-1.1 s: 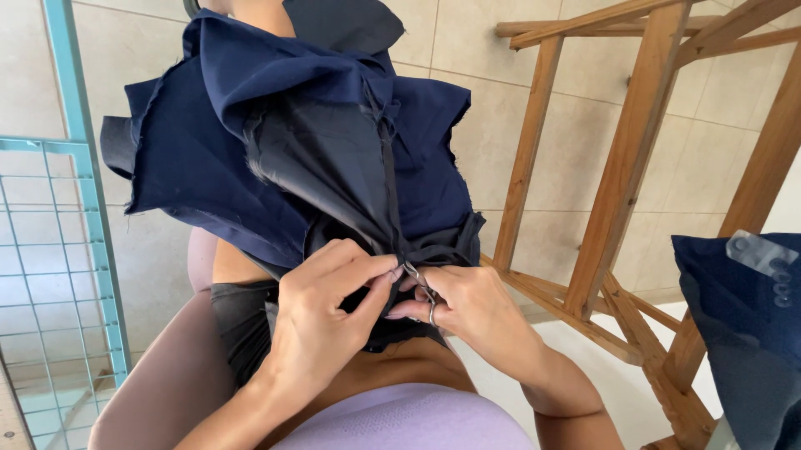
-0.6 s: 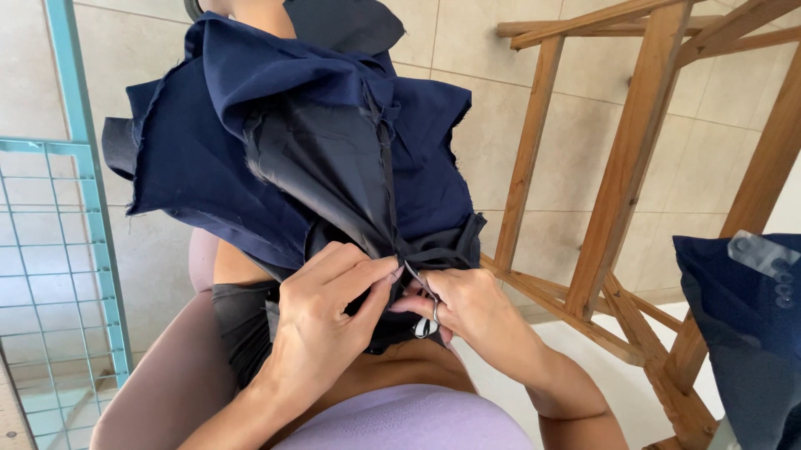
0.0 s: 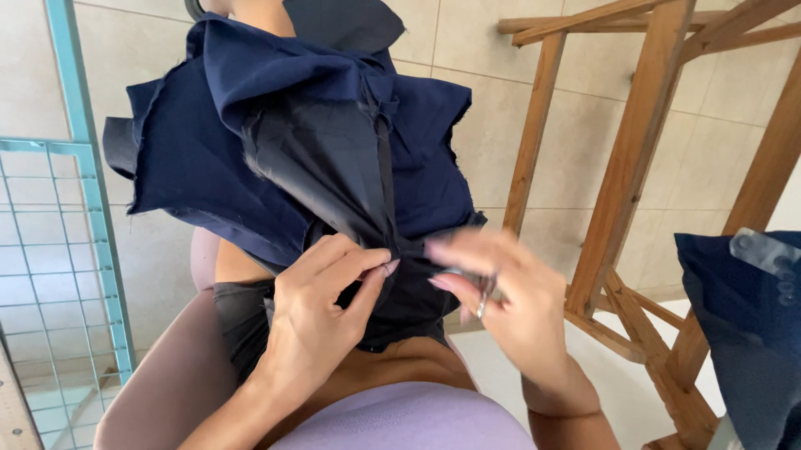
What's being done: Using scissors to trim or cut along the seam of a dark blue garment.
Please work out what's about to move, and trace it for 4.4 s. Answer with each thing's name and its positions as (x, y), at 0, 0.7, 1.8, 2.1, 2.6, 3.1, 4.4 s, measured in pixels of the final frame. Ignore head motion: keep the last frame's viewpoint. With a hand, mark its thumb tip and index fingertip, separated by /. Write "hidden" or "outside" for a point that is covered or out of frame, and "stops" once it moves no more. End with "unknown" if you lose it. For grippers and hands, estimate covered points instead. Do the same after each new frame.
small metal scissors: (486, 292) (458, 266) (418, 288) (418, 288) (421, 292) (421, 299) (468, 259)
left hand: (386, 263)/(391, 260) (376, 261)/(387, 261) (389, 266)/(392, 264) (389, 265)/(393, 266) (384, 265)/(393, 264) (391, 269)/(399, 266) (352, 258)/(361, 258)
right hand: (434, 284)/(435, 250) (417, 252)/(409, 250) (387, 321)/(405, 295) (387, 322)/(404, 293) (391, 323)/(400, 302) (407, 320)/(401, 311) (424, 243)/(423, 239)

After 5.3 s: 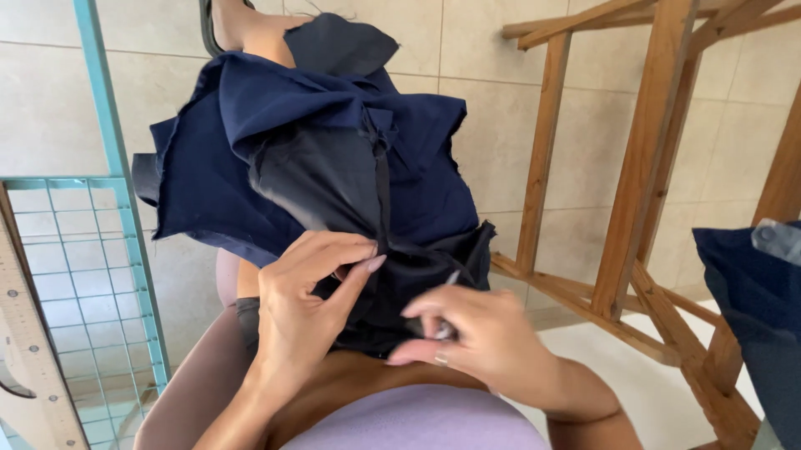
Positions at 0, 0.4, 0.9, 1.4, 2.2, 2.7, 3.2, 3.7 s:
small metal scissors: (446, 320) (411, 286) (413, 290) (412, 298) (406, 302) (409, 298) (435, 257) (440, 266)
left hand: (378, 258)/(378, 255) (377, 263)/(381, 257) (377, 262)/(383, 258) (379, 263)/(386, 259) (377, 264)/(383, 260) (373, 259)/(377, 255) (360, 252)/(369, 250) (380, 250)/(367, 226)
right hand: (397, 362)/(412, 317) (380, 313)/(399, 285) (375, 326)/(395, 310) (382, 335)/(388, 324) (375, 328)/(381, 330) (377, 334)/(386, 310) (394, 248)/(393, 239) (409, 246)/(405, 243)

